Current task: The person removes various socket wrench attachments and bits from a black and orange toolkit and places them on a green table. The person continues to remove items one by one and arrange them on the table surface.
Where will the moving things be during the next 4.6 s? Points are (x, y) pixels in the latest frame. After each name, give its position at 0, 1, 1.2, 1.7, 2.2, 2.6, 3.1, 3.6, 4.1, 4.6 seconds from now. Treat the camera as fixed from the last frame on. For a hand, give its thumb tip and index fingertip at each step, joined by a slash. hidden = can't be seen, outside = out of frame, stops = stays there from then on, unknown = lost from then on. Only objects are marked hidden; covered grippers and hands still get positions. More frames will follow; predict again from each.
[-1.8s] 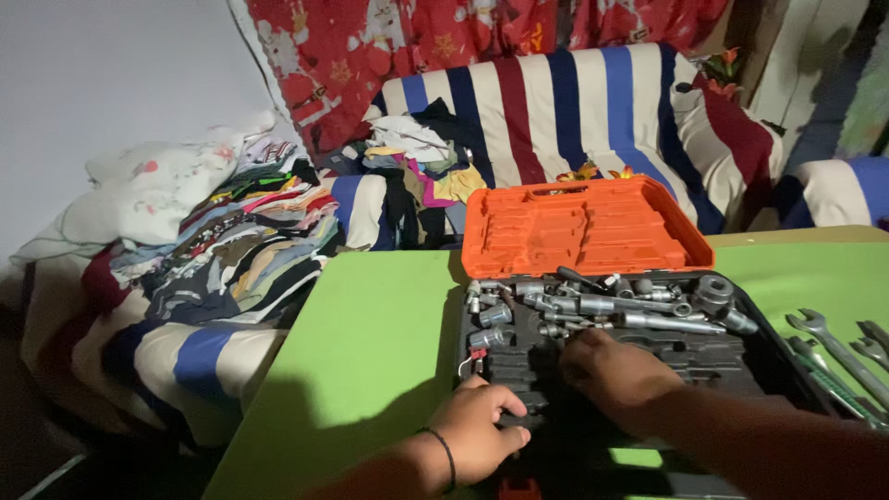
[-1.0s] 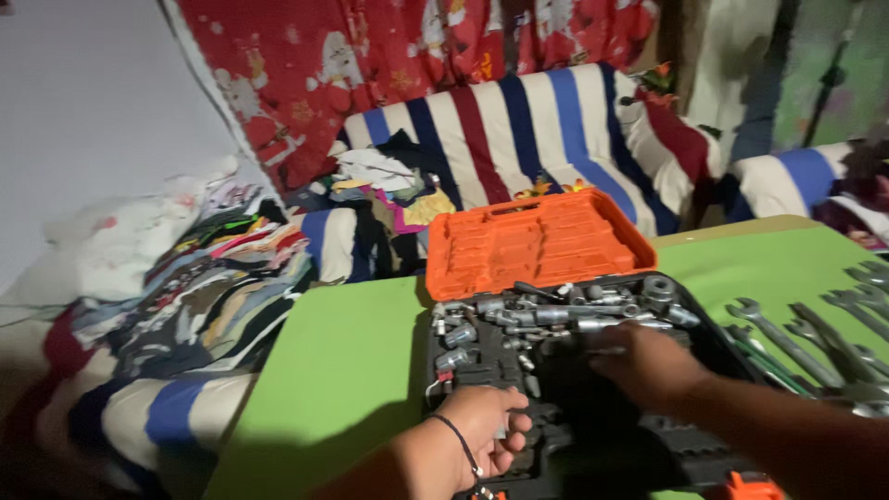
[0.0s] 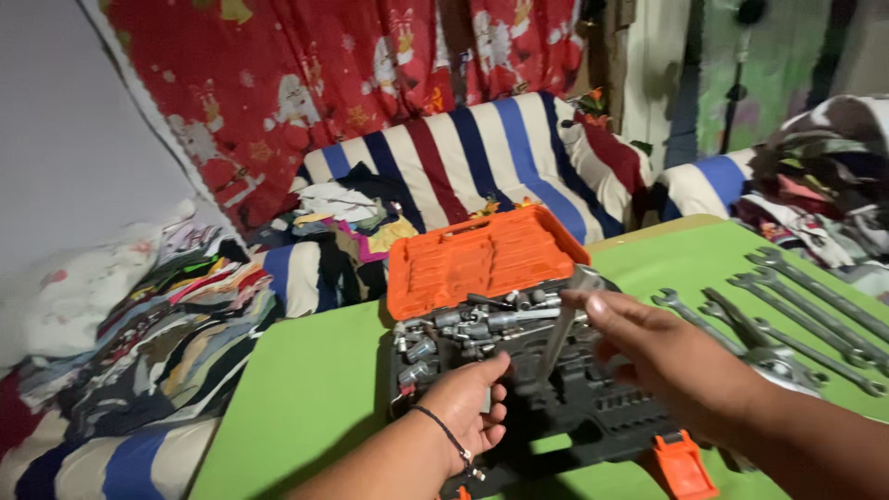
long chrome extension bar: (564, 322) (617, 413) (643, 436) (735, 399) (730, 400) (728, 414) stops
small metal bit socket: (486, 399) hidden hidden hidden (540, 413) (583, 400) (611, 435) (854, 458) hidden hidden
short chrome socket: (413, 374) (413, 374) (413, 374) (413, 374) (413, 374) (413, 374) (413, 374) (413, 374) (401, 376) (389, 379)
left hand: (503, 358)/(500, 377) (611, 444)/(590, 444) (630, 460)/(605, 473) (597, 451)/(593, 443) (564, 438)/(559, 429) (607, 415)/(593, 412) (634, 471)/(625, 424) (575, 447)/(566, 438) (474, 389)/(463, 379) (385, 386)/(386, 375)
right hand: (597, 308)/(572, 312) (669, 355)/(648, 364) (687, 381)/(684, 415) (712, 393)/(721, 406) (728, 412)/(736, 403) (676, 412)/(684, 408) (625, 430)/(626, 452) (842, 467)/(883, 492) (736, 455)/(748, 431) (634, 475)/(630, 449)

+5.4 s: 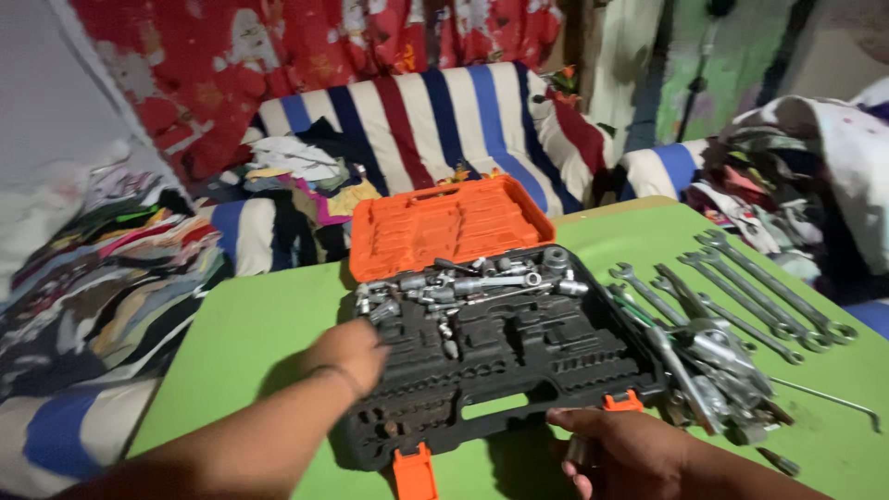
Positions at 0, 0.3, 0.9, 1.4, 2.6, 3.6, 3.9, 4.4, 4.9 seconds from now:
short chrome socket: (579, 449) (618, 455) (633, 455) (598, 400) (737, 419) hidden hidden hidden hidden
red clip with white wire: (365, 347) (360, 347) (364, 355) (521, 321) (670, 432) (665, 445) stops
wide chrome socket: (383, 311) (383, 311) (383, 311) (383, 311) (383, 311) (383, 311) (385, 304) (445, 322) (513, 343)
left hand: (390, 351)/(371, 353) (352, 367)/(340, 358) (353, 353)/(345, 355) (502, 350)/(500, 346) (523, 416)/(520, 414) (452, 369)/(453, 366) (406, 329)/(392, 305) (358, 333)/(354, 326) (497, 337)/(497, 344)
right hand: (552, 416)/(567, 436) (591, 419)/(603, 443) (600, 411)/(605, 439) (568, 357)/(568, 364) (697, 420)/(718, 400) (705, 383)/(714, 355) (647, 407)/(651, 379) (598, 409)/(595, 379) (557, 369)/(557, 371)

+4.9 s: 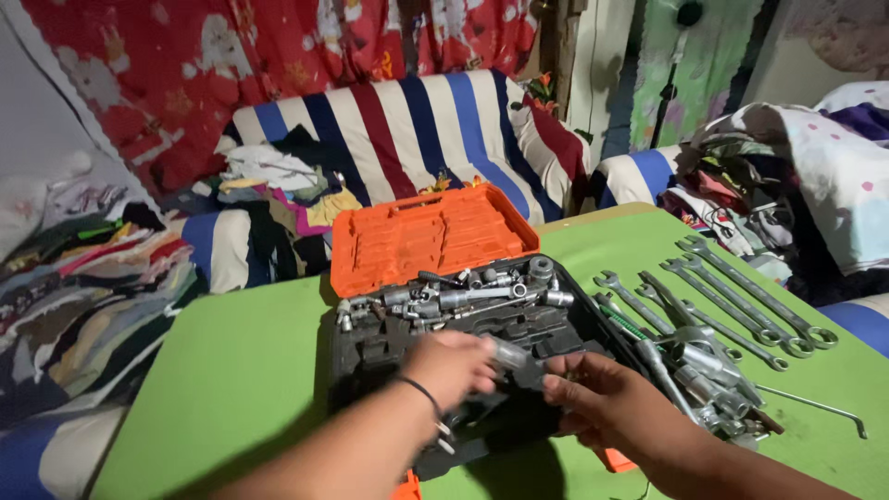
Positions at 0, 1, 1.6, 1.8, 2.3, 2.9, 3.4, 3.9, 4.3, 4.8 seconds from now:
wide chrome socket: (506, 354) (734, 430) hidden hidden hidden hidden hidden hidden hidden hidden
left hand: (489, 347)/(489, 353) (505, 412)/(503, 409) (365, 326)/(348, 304) (356, 320)/(344, 285) (347, 318)/(363, 298) (357, 322)/(362, 325) (344, 299)/(355, 307) (347, 344)/(369, 333) (337, 370)/(345, 340) (329, 346)/(341, 338)
right hand: (552, 381)/(551, 382) (716, 445)/(755, 449) (594, 401)/(607, 376) (523, 425)/(519, 379) (504, 420)/(496, 383) (509, 422)/(504, 389) (505, 423)/(501, 389) (515, 430)/(508, 401) stops

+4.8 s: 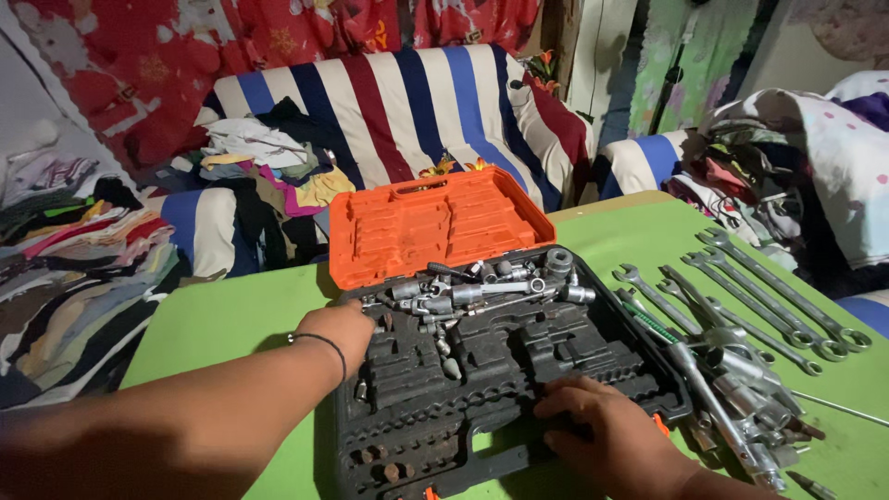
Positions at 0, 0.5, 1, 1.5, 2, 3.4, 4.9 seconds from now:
small dark socket: hidden hidden hidden (541, 369) (567, 417) (572, 435) (577, 420)
left hand: (341, 345)/(352, 336) (381, 316)/(374, 304) (371, 337)/(378, 325) (427, 323)/(412, 305) (402, 320)/(390, 302) (380, 326)/(371, 327) (378, 310)/(377, 298)
right hand: (554, 442)/(539, 410) (542, 393)/(541, 387) (547, 378)/(548, 402) (544, 360)/(526, 388) (551, 377)/(537, 401) (560, 377)/(541, 405) (571, 379)/(561, 405)

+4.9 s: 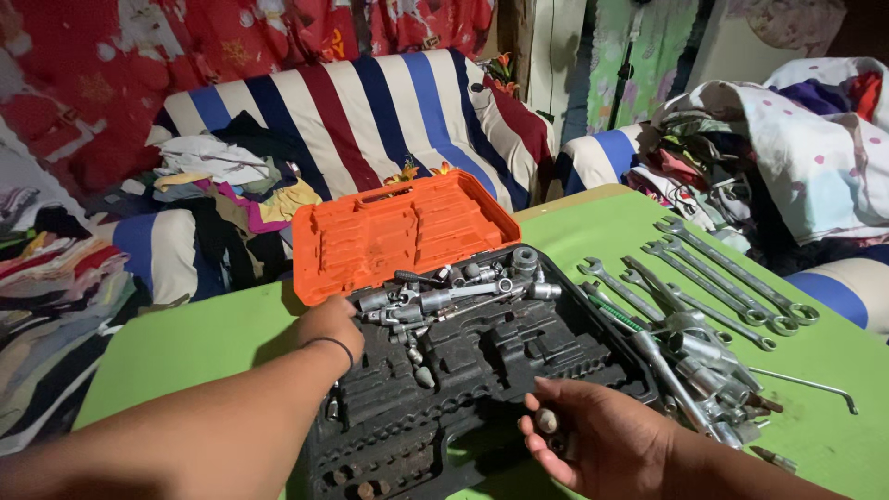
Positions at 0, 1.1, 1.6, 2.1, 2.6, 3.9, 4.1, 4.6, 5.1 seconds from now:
small dark socket: (546, 419) (614, 374) hidden hidden hidden (794, 404) stops
slim chrome socket: hidden (664, 397) hidden hidden hidden (808, 441) stops
left hand: (348, 324)/(347, 311) (526, 349)/(513, 339) (484, 388)/(474, 387) (479, 399)/(471, 397) (477, 407)/(469, 404) (338, 327)/(330, 315) (337, 335)/(319, 330) (319, 322)/(316, 319) (355, 319)/(351, 309)
right hand: (540, 379)/(531, 406) (649, 329)/(592, 347) (771, 408)/(756, 390) (735, 402)/(726, 386) (734, 409)/(733, 386) (643, 411)/(642, 354) (530, 457)/(516, 382) (523, 452)/(509, 389) (526, 453)/(511, 390)

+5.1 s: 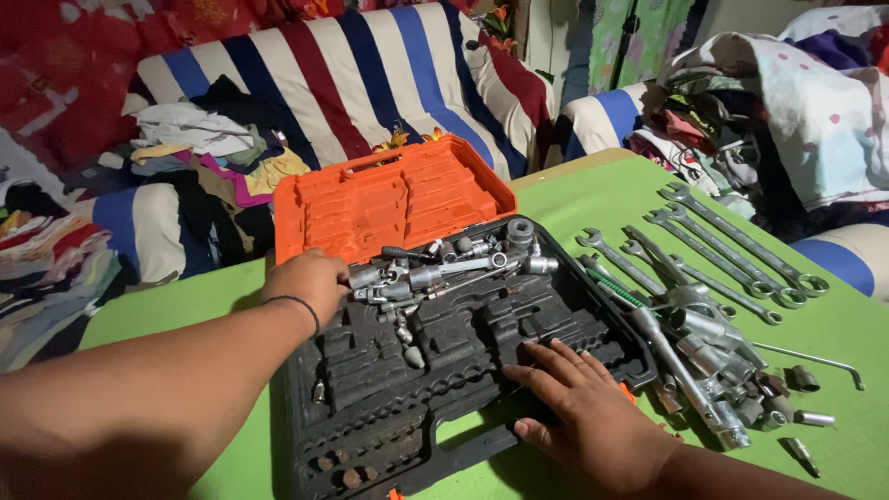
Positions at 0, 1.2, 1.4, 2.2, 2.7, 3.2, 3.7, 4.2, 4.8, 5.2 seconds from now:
large chrome socket: (364, 276) (380, 270) (373, 266) (611, 383) (744, 329) hidden hidden hidden hidden hidden
small grey driver bit: hidden hidden hidden hidden (488, 379) (508, 369) (635, 353) (704, 367) hidden hidden
left hand: (346, 293)/(342, 283) (378, 273)/(346, 273) (373, 262)/(357, 261) (578, 349)/(563, 367) (518, 337)/(511, 347) (520, 309)/(523, 328) (565, 308)/(556, 336) (508, 326)/(515, 346) (430, 289)/(428, 290) (412, 297)/(432, 235)
right hand: (519, 428)/(505, 363) (520, 429)/(508, 366) (522, 427)/(508, 366) (567, 408)/(575, 368) (714, 346)/(734, 337) (646, 332)/(652, 319) (634, 363)/(636, 366) (707, 373)/(713, 375) (601, 372)/(607, 342) (566, 437)/(539, 389)

